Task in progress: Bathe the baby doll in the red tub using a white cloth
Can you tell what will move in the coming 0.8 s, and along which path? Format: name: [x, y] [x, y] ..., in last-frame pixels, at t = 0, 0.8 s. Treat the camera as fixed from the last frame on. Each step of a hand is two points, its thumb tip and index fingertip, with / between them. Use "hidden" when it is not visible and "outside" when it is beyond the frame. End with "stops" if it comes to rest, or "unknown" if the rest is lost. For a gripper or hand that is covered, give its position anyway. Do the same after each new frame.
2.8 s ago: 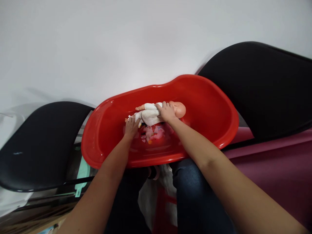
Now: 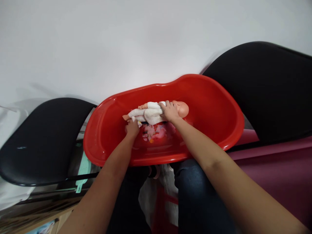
white cloth with yellow print: [136, 122] [137, 114]
left hand: [139, 123]/[137, 121] [138, 117]/[139, 115]

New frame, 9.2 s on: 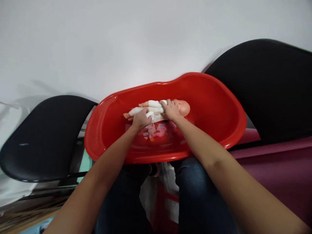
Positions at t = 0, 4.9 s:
white cloth with yellow print: [149, 116] [166, 108]
right hand: [163, 112]/[160, 102] [165, 108]/[169, 108]

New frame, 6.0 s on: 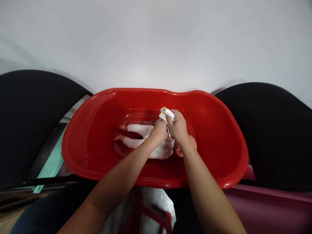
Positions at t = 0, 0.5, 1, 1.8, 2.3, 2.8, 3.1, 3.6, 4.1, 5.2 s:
white cloth with yellow print: [166, 116] [171, 116] [165, 116] [168, 115] [172, 116] [175, 118] [171, 114] [172, 116] [176, 121] [167, 117]
left hand: [172, 125]/[174, 120] [170, 125]/[172, 124] [170, 123]/[172, 120] [169, 125]/[172, 122] [169, 127]/[171, 126] [169, 127]/[171, 123] [169, 124]/[170, 121] [167, 126]/[170, 124] [170, 127]/[171, 124] [168, 126]/[168, 124]
right hand: [167, 115]/[167, 112] [173, 113]/[171, 114] [165, 115]/[166, 111] [169, 114]/[170, 114] [171, 113]/[173, 116] [177, 110]/[175, 115] [169, 113]/[172, 114] [170, 114]/[173, 116] [178, 112]/[175, 117] [166, 117]/[166, 116]

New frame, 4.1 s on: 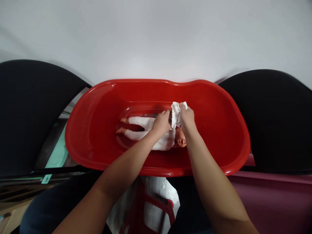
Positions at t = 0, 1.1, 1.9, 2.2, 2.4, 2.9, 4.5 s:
white cloth with yellow print: [178, 112] [169, 108] [178, 110] [171, 107] [170, 107] [175, 110] [173, 111]
left hand: [172, 118]/[173, 116] [170, 118]/[170, 116] [169, 119]/[172, 115] [168, 118]/[170, 115] [167, 118]/[169, 115] [167, 123]/[171, 117] [168, 122]/[172, 118]
right hand: [180, 103]/[178, 108] [169, 108]/[168, 108] [179, 101]/[177, 108] [168, 105]/[171, 106] [167, 108]/[170, 107] [174, 108]/[175, 111] [173, 107]/[174, 109]

